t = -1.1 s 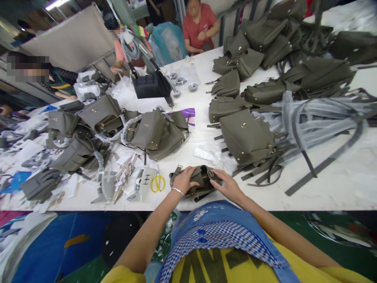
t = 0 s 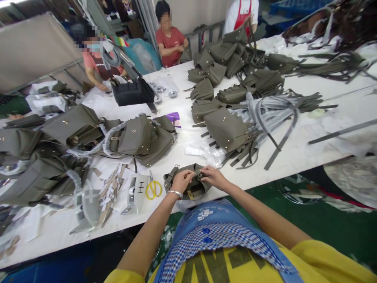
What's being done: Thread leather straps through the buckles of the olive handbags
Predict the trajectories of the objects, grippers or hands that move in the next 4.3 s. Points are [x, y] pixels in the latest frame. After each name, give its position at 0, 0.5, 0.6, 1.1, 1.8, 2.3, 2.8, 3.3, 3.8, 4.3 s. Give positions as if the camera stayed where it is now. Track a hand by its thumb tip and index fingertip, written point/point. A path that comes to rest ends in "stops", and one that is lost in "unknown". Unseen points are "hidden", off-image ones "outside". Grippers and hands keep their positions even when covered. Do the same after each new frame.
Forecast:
left hand: [195, 174]/[194, 177] [196, 176]/[192, 178] [197, 176]/[193, 178] [200, 177]/[196, 172] [205, 184]/[203, 176] [201, 182]/[200, 177] [201, 183]/[200, 177] [200, 182]/[196, 177] [201, 183]/[198, 181] [201, 183]/[198, 181]
right hand: [202, 179]/[198, 172] [199, 180]/[198, 174] [199, 180]/[198, 175] [201, 178]/[199, 173] [205, 180]/[203, 179] [223, 176]/[222, 176] [209, 179]/[207, 173] [209, 180]/[206, 179] [205, 181]/[204, 182] [206, 182]/[205, 181]

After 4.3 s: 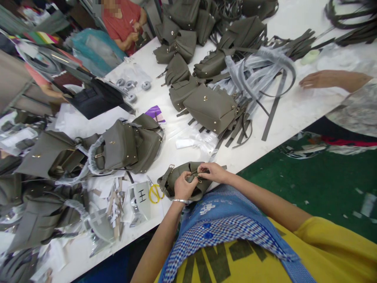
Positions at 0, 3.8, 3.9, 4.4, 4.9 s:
olive leather handbag: [186, 181] [164, 208] [164, 208] [186, 183] [180, 187]
olive strap with plastic wrap: hidden [184, 188] [180, 190] [150, 207] [157, 216]
left hand: [196, 178]/[193, 176] [130, 228]/[133, 220] [119, 219]/[130, 210] [170, 178]/[166, 171] [158, 183]/[153, 172]
right hand: [200, 175]/[199, 174] [176, 187]/[173, 176] [140, 218]/[125, 194] [127, 158]/[121, 146] unknown

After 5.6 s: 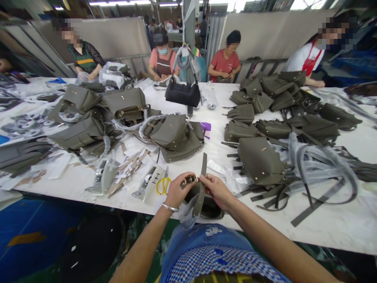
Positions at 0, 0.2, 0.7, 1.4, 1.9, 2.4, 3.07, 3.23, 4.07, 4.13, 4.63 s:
olive strap with plastic wrap: [191, 212] [191, 213] [198, 205] [197, 207] [198, 208] [194, 209] [191, 198] [187, 204] [206, 201] [205, 204] [203, 186]
left hand: [194, 183]/[194, 174] [193, 185]/[194, 176] [186, 178]/[188, 170] [187, 177]/[192, 174] [199, 180]/[202, 178] [208, 188]/[206, 191] [192, 178]/[194, 184] [178, 174]/[181, 176] [181, 173]/[184, 172] [179, 174]/[183, 173] [175, 171]/[175, 169]
right hand: [201, 176]/[200, 182] [201, 178]/[198, 179] [208, 189]/[210, 198] [204, 184]/[205, 193] [195, 181]/[194, 171] [223, 148]/[219, 151] [203, 197]/[197, 184] [204, 203]/[200, 197] [192, 191]/[192, 185] [194, 196]/[196, 195] [215, 190]/[211, 196]

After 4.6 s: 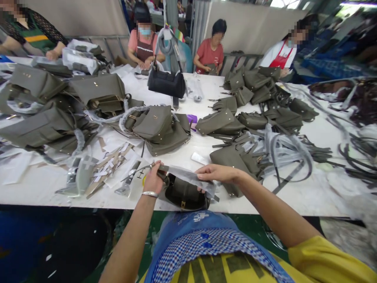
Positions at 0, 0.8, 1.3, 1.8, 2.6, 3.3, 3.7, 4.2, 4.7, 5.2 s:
olive strap with plastic wrap: [188, 176] [192, 164] [196, 173] [197, 185] [194, 186] [194, 187] [194, 189] [193, 193] stops
left hand: [160, 163]/[160, 162] [164, 164]/[170, 163] [172, 164]/[176, 164] [183, 172]/[186, 170] [181, 174]/[182, 163] [186, 175]/[185, 170] [185, 179]/[186, 172] [187, 181]/[187, 172] [187, 181]/[186, 176] [188, 181]/[187, 175]
right hand: [200, 178]/[196, 185] [212, 177]/[211, 183] [203, 159]/[197, 153] [180, 156]/[174, 156] [199, 163]/[196, 160] [196, 167]/[192, 164] [197, 168]/[193, 166] [192, 174]/[190, 170] [205, 161]/[203, 160] [196, 171]/[192, 171]

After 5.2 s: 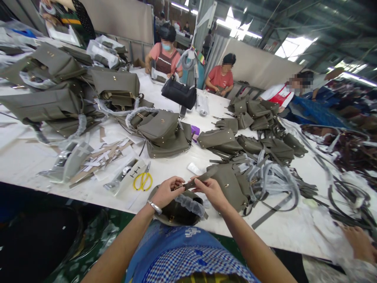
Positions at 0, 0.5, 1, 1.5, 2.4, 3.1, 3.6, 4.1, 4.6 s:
olive leather handbag: [178, 208] [178, 209] [179, 207] [179, 206] [177, 207] [173, 210] stops
left hand: [185, 189]/[185, 183] [183, 189]/[182, 183] [185, 186]/[184, 181] [184, 187]/[184, 180] [179, 192]/[178, 184] [178, 194]/[176, 186] [177, 198]/[177, 188] [179, 194]/[176, 187] [180, 192]/[178, 183]
right hand: [196, 180]/[191, 180] [194, 181]/[190, 179] [194, 181]/[191, 177] [194, 180]/[190, 177] [191, 182]/[188, 180] [186, 182]/[184, 180] [189, 183]/[188, 180] [185, 185]/[182, 185] [184, 187]/[182, 192]

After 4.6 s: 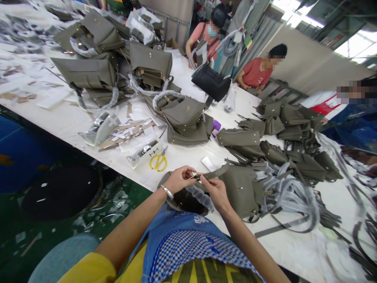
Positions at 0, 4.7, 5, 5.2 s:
olive leather handbag: [185, 197] hidden [225, 189] [222, 192]
olive strap with plastic wrap: [200, 196] [325, 216] [335, 237] [302, 225]
right hand: [202, 178]/[198, 182] [351, 207]/[332, 202] outside/[359, 208] [358, 220]/[331, 217]

